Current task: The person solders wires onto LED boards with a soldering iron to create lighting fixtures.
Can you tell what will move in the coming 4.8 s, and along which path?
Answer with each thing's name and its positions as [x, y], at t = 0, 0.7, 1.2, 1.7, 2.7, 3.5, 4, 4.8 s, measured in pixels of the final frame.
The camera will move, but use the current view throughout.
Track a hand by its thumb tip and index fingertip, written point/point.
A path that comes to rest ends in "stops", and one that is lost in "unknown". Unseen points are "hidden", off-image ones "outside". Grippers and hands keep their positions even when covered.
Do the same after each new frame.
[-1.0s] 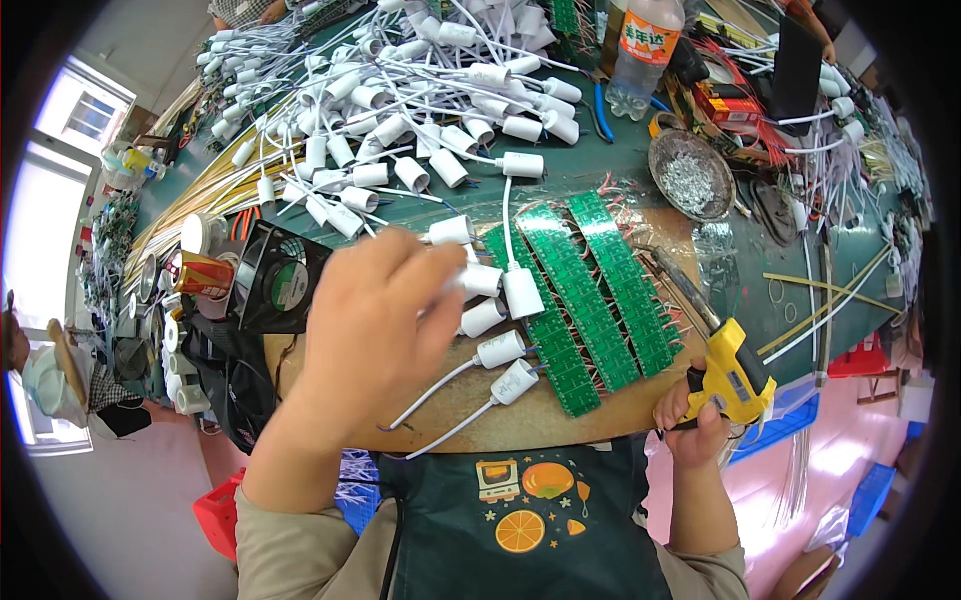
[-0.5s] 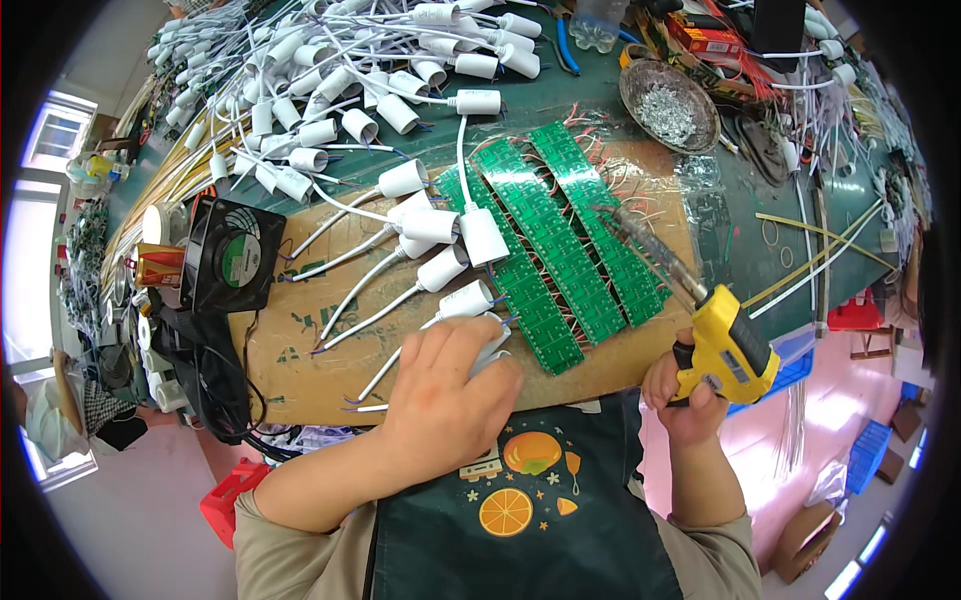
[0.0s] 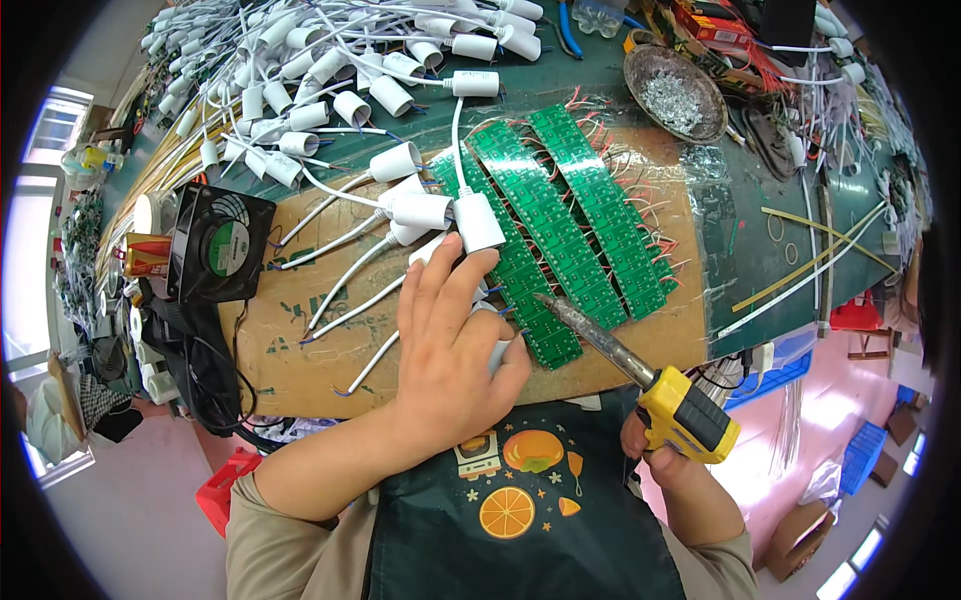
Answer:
yellow soldering gun: [680, 411] [674, 425] [671, 425] [680, 424] [673, 421] [687, 417] [694, 407] [710, 390]
white lamp socket with wire: [493, 342] [493, 333] [492, 331] [491, 325] [483, 315] stops
left hand: [505, 341]/[497, 335] [500, 341]/[494, 337] [502, 341]/[497, 336] [502, 343]/[497, 336] [505, 338]/[500, 333] [505, 339]/[500, 331] [508, 347]/[502, 327] [423, 243]/[447, 206]
right hand: [648, 459]/[638, 427] [639, 466]/[637, 456] [636, 466]/[635, 455] [653, 471]/[640, 434] [641, 463]/[636, 451] [658, 468]/[641, 400] [666, 462]/[645, 387] [683, 443]/[662, 373]

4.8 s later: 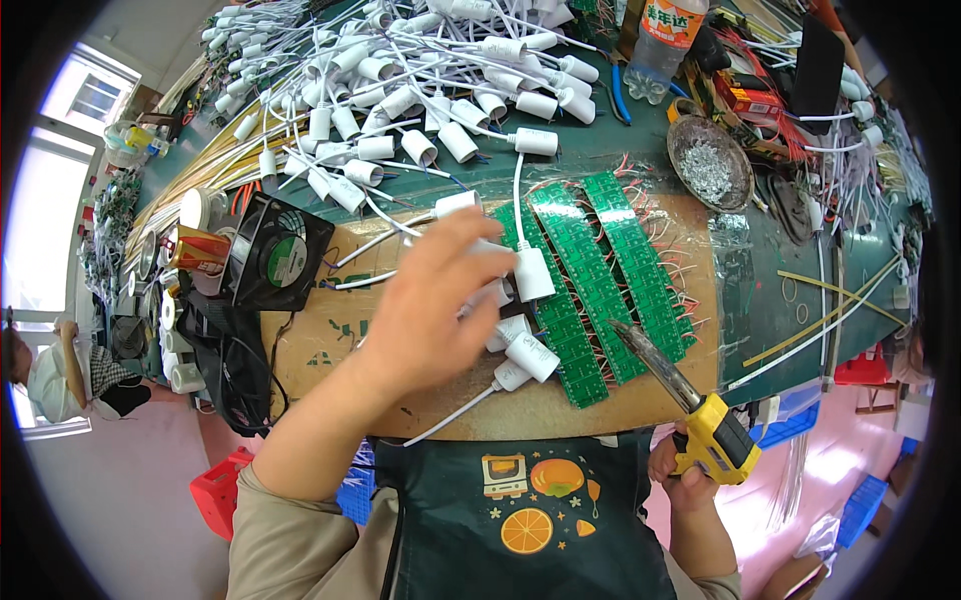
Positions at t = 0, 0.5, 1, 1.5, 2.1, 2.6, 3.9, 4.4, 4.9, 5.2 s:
yellow soldering gun: [716, 435] [714, 438] [716, 439] [709, 453] [685, 480] [684, 479] [683, 481] [718, 461] [769, 393] [774, 357]
white lamp socket with wire: [419, 147] [413, 139] [389, 160] [534, 407] hidden hidden hidden hidden [533, 396] [526, 397]
left hand: [478, 285]/[505, 255] [413, 163]/[431, 143] [368, 183]/[360, 145] [526, 431]/[559, 406] [527, 428]/[551, 391] [528, 429]/[552, 389] [531, 422]/[558, 388] unknown
right hand: [688, 481]/[674, 418] [688, 482]/[674, 420] [687, 485]/[674, 420] [679, 499]/[669, 431] [651, 513]/[651, 506] [652, 510]/[648, 503] [651, 518]/[649, 492] [686, 508]/[677, 441] [744, 439]/[722, 375] [754, 398]/[731, 342]

